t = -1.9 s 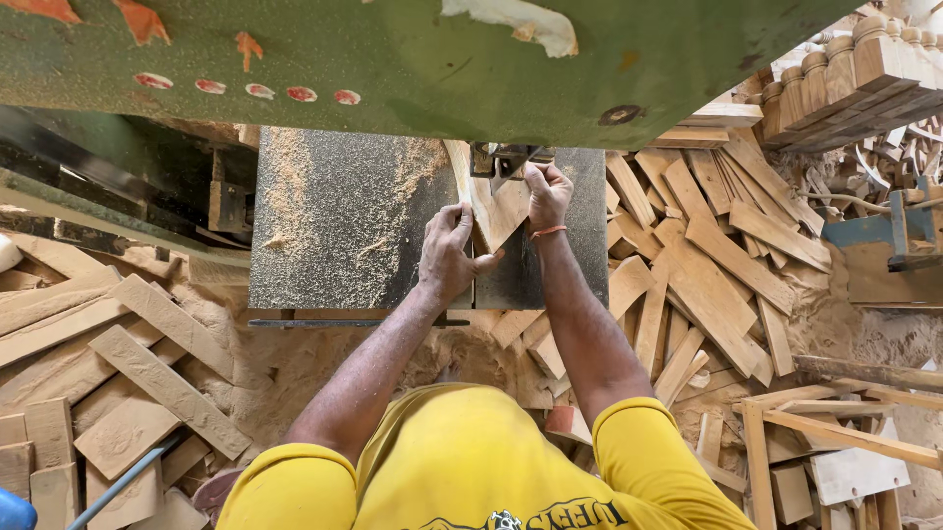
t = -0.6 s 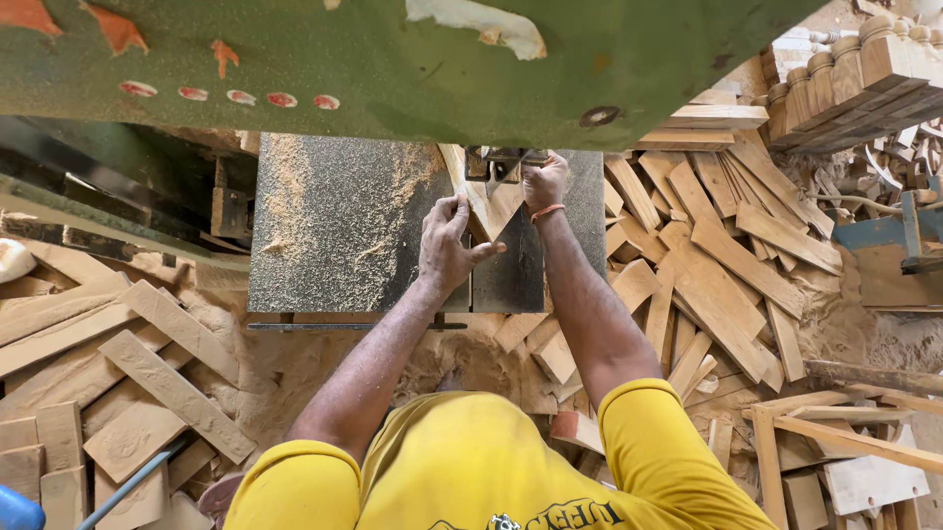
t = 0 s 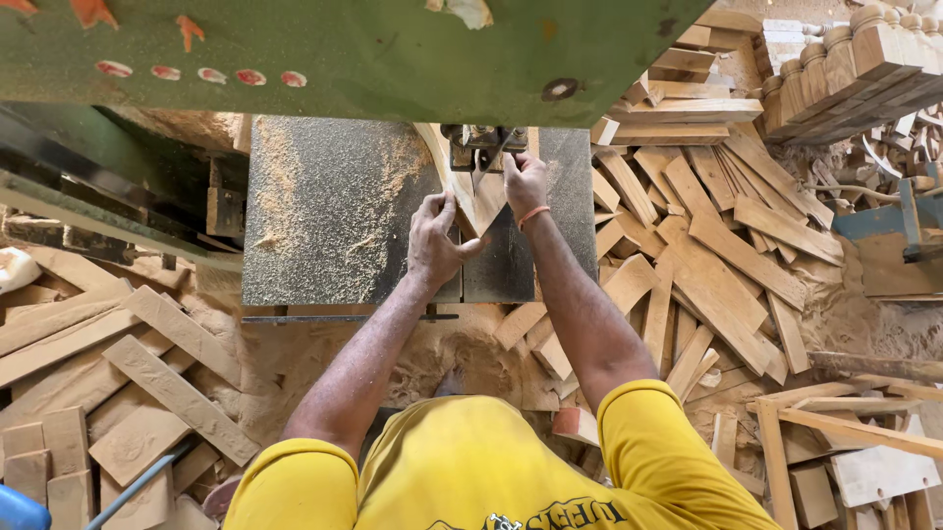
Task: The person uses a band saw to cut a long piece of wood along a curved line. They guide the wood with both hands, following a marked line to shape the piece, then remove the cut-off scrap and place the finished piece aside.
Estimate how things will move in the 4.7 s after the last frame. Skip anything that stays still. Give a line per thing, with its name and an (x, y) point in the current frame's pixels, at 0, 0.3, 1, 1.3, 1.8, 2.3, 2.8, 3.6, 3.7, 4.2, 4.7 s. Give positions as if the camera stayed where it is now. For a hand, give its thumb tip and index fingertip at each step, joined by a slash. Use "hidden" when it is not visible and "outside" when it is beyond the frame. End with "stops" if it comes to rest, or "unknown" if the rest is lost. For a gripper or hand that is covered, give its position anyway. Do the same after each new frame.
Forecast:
long curved wooden board: (474, 188) (477, 199) (492, 231) (506, 244) (543, 257) (564, 327) (562, 254) (553, 237) (561, 233) (581, 210) (581, 203)
left hand: (489, 239)/(448, 189) (480, 281)/(452, 230) (502, 395)/(485, 330) (510, 405)/(504, 342) (511, 381)/(496, 337) (540, 341)/(538, 336) (549, 351)/(532, 312) (435, 307)/(404, 267) (444, 289)/(412, 249) (448, 236)/(418, 202) (445, 230)/(417, 194)
right hand: (499, 141)/(492, 154) (509, 182)/(504, 197) (535, 309)/(536, 297) (551, 322)/(549, 304) (619, 343)/(608, 322) (664, 416)/(649, 384) (566, 359)/(564, 346) (518, 322)/(561, 261) (530, 302)/(561, 230) (548, 241)/(545, 188) (534, 249)/(545, 184)

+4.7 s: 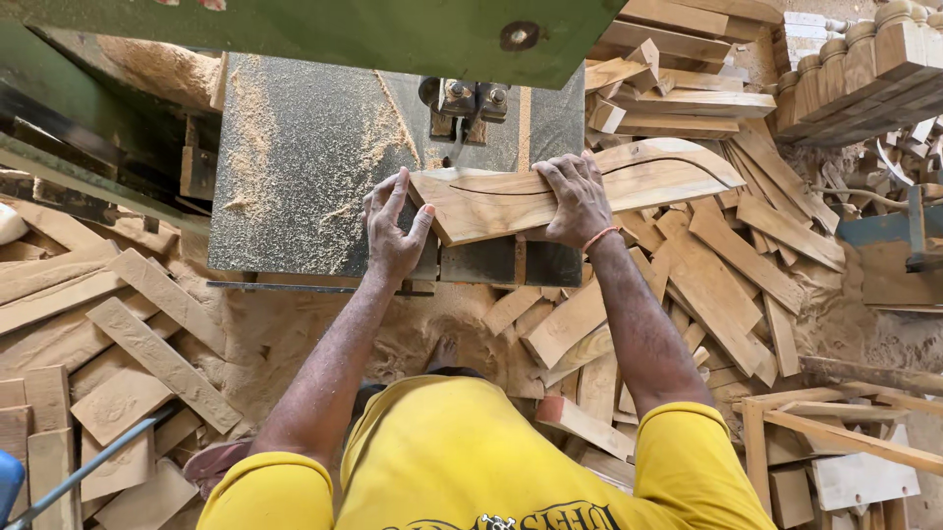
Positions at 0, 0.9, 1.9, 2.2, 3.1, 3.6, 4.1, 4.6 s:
long curved wooden board: (572, 188) (569, 179) (575, 185) (575, 189) (542, 229) (545, 240) (555, 275) (556, 245)
narrow curved wooden strip: hidden hidden hidden hidden hidden (514, 193) (500, 184) (395, 295)
left hand: (429, 208)/(402, 169) (431, 200)/(403, 159) (432, 174)/(404, 131) (430, 172)/(402, 125) (450, 302)/(430, 293) (490, 289)/(469, 258) (451, 280)/(448, 264) (315, 439)/(313, 398)
right hand: (522, 234)/(536, 166) (516, 235)/(535, 161) (538, 204)/(534, 146) (527, 209)/(528, 140) (532, 275)/(524, 209) (502, 322)/(512, 298) (563, 353)/(561, 335) (579, 320)/(569, 309)

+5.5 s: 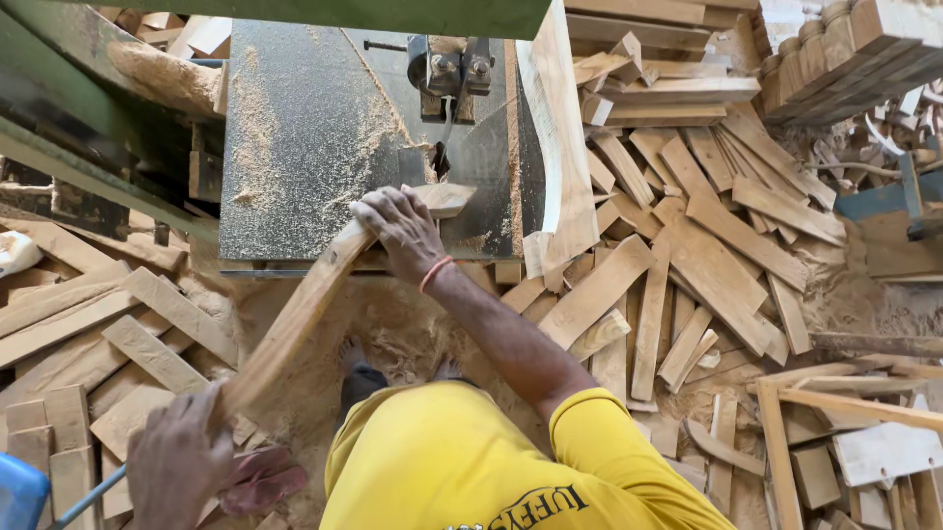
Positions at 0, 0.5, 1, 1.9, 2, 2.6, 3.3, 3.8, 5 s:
narrow curved wooden strip: (312, 294) (333, 230) (337, 214) (340, 211) (341, 210) (341, 216) (341, 211) (340, 208) (348, 191)
left hand: (229, 428)/(219, 381) (331, 263)/(317, 230) (335, 249)/(321, 210) (333, 248)/(320, 207) (333, 248)/(320, 207) (332, 250)/(319, 209) (328, 248)/(315, 205) (327, 245)/(314, 203) (336, 229)/(320, 193)
right hand: (373, 252)/(354, 205) (391, 228)/(357, 180) (374, 217)/(358, 175) (362, 221)/(357, 175) (363, 220)/(356, 174) (355, 231)/(354, 180) (353, 227)/(353, 177) (356, 227)/(352, 175) (352, 208)/(353, 154)

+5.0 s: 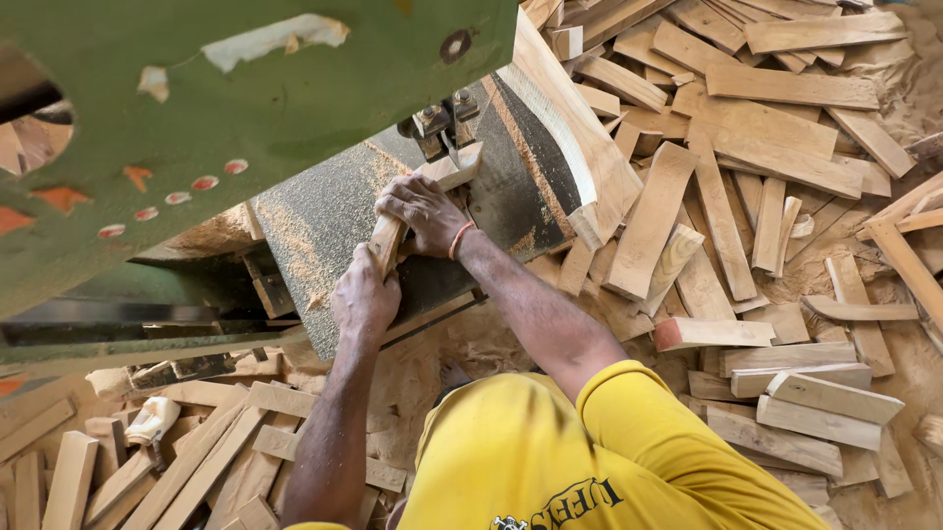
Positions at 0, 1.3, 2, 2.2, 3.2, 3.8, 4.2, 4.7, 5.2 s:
long curved wooden board: (584, 135) hidden hidden hidden (552, 114) (576, 188) (637, 287) (616, 208) (571, 121)
narrow curved wooden strip: (387, 240) (563, 443) outside outside hidden hidden hidden hidden hidden
left hand: (392, 277)/(364, 253) (526, 419)/(543, 395) (553, 414)/(560, 393) (578, 418)/(580, 401) (507, 365)/(502, 363) (585, 322)/(582, 314) (569, 330)/(566, 324) (588, 238)/(587, 172) (569, 158)/(533, 104)
right hand: (396, 251)/(375, 206) (573, 456)/(549, 437) outside outside (572, 215)/(619, 164) (644, 296)/(631, 283) (776, 371)/(757, 353) (763, 223)/(751, 196) (700, 79)/(705, 16)

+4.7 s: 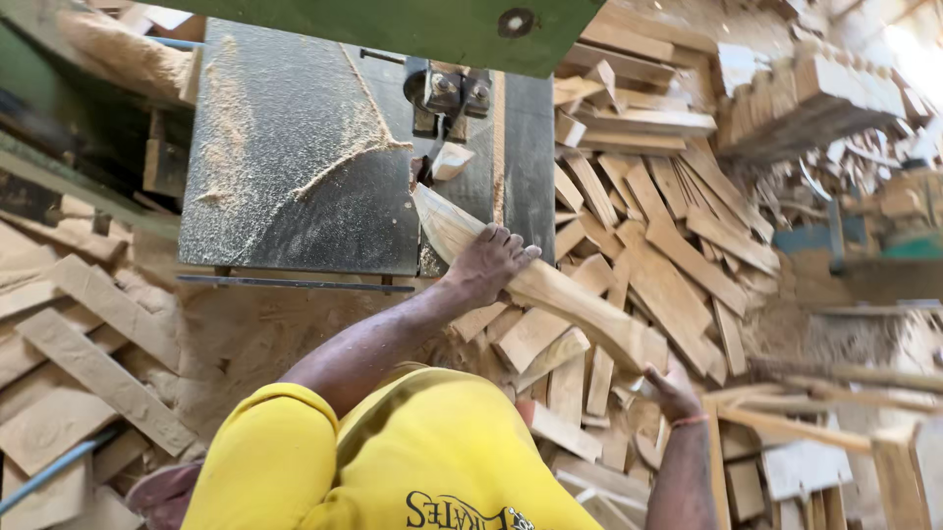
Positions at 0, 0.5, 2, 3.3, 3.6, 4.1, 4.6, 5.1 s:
long curved wooden board: (542, 287) (542, 195) (535, 170) (556, 284) (524, 325) (502, 323) (495, 319) (493, 322)
left hand: (506, 301)/(535, 244) (526, 224)/(522, 161) (515, 196)/(514, 140) (534, 290)/(540, 250) (498, 304)/(517, 282) (522, 297)/(492, 284) (518, 294)/(494, 282) (515, 294)/(492, 282)
right hand: (642, 362)/(642, 336) (651, 224)/(677, 180) (640, 185)/(662, 144) (631, 371)/(650, 344) (598, 427)/(596, 408) (550, 431)/(550, 411) (546, 434)/(551, 416) (543, 432)/(543, 416)

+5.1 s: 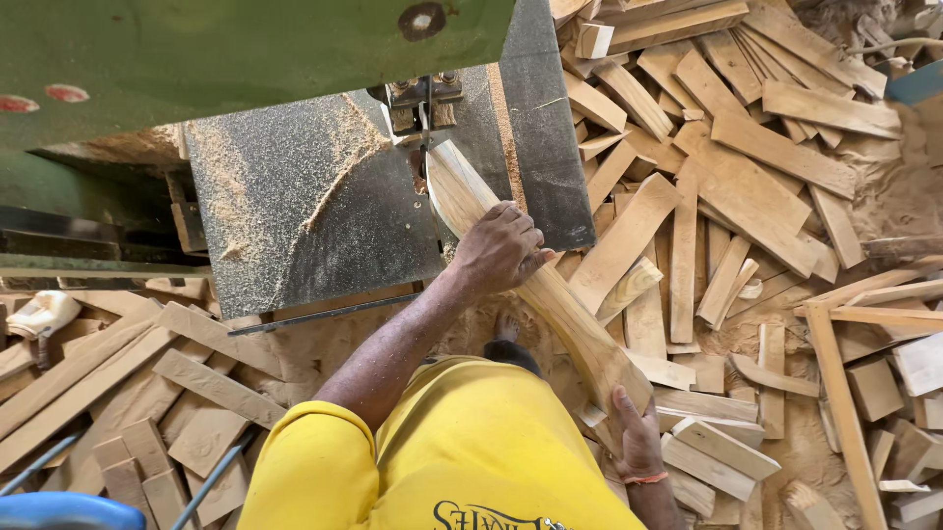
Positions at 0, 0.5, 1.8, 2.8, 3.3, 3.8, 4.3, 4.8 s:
long curved wooden board: (541, 287) (537, 286) (524, 282) (520, 282) (515, 285) (510, 284) (505, 286) (501, 283)
left hand: (555, 256)/(529, 247) (548, 252)/(529, 245) (537, 253)/(521, 244) (535, 253)/(515, 248) (551, 290)/(529, 275) (546, 286)/(525, 274) (536, 282)/(517, 271) (532, 278)/(518, 266)
right hand: (618, 388)/(617, 369) (613, 390)/(616, 372) (593, 395)/(597, 380) (580, 389)/(584, 375) (571, 387)/(579, 371) (562, 386)/(573, 369) (552, 385)/(564, 370) (544, 384)/(555, 369)

